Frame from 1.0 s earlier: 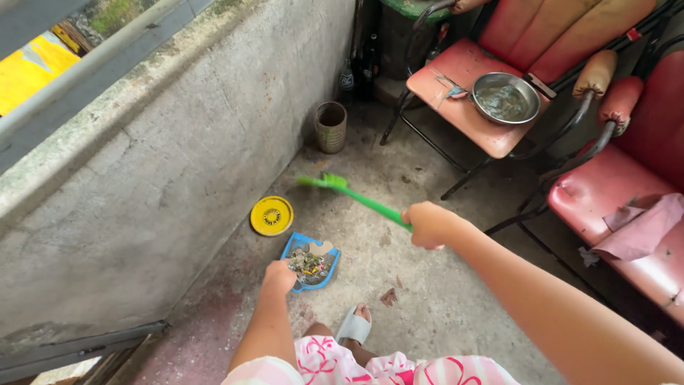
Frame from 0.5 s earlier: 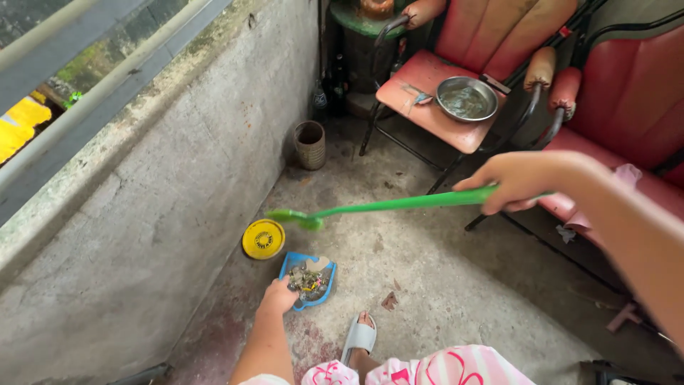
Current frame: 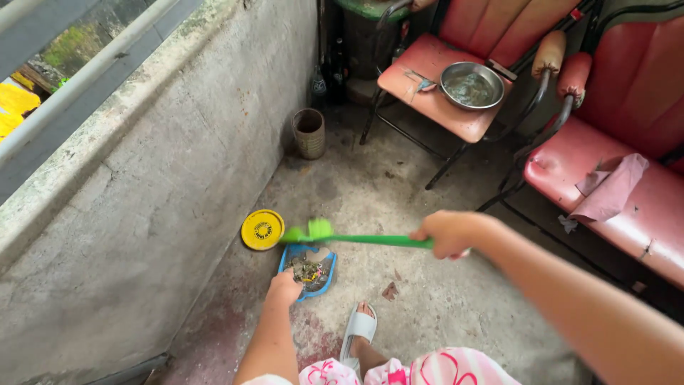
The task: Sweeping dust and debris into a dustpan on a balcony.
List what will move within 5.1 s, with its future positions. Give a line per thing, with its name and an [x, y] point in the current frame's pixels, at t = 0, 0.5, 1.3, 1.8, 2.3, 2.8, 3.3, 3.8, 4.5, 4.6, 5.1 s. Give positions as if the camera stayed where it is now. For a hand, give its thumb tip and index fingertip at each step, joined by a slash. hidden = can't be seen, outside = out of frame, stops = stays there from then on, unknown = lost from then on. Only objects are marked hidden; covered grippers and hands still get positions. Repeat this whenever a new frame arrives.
green broom: [363, 238] [348, 203] [342, 223] [346, 263] [403, 205] [437, 193] [408, 138] [379, 108] [271, 71] [258, 61] [243, 33]
blue dustpan with black handle: [308, 271] [305, 268] [303, 272] [307, 275] [309, 262] [337, 223] [318, 204] [318, 159] [290, 153] [290, 145] [283, 126]
left hand: [300, 284]/[294, 271] [296, 284]/[288, 267] [289, 282]/[285, 272] [292, 275]/[284, 267] [287, 264]/[284, 259] [298, 218]/[297, 212] [297, 188]/[299, 184] [280, 145]/[285, 140] [260, 120]/[264, 110] [260, 119]/[261, 111] [274, 87]/[279, 84]
right hand: [445, 253]/[411, 242] [435, 227]/[401, 212] [457, 240]/[417, 219] [439, 273]/[398, 265] [492, 260]/[468, 221] [454, 247]/[452, 244] [469, 172]/[461, 164] [392, 156]/[395, 159] [255, 60]/[256, 65] [240, 54]/[241, 58] [245, 10]/[240, 41]

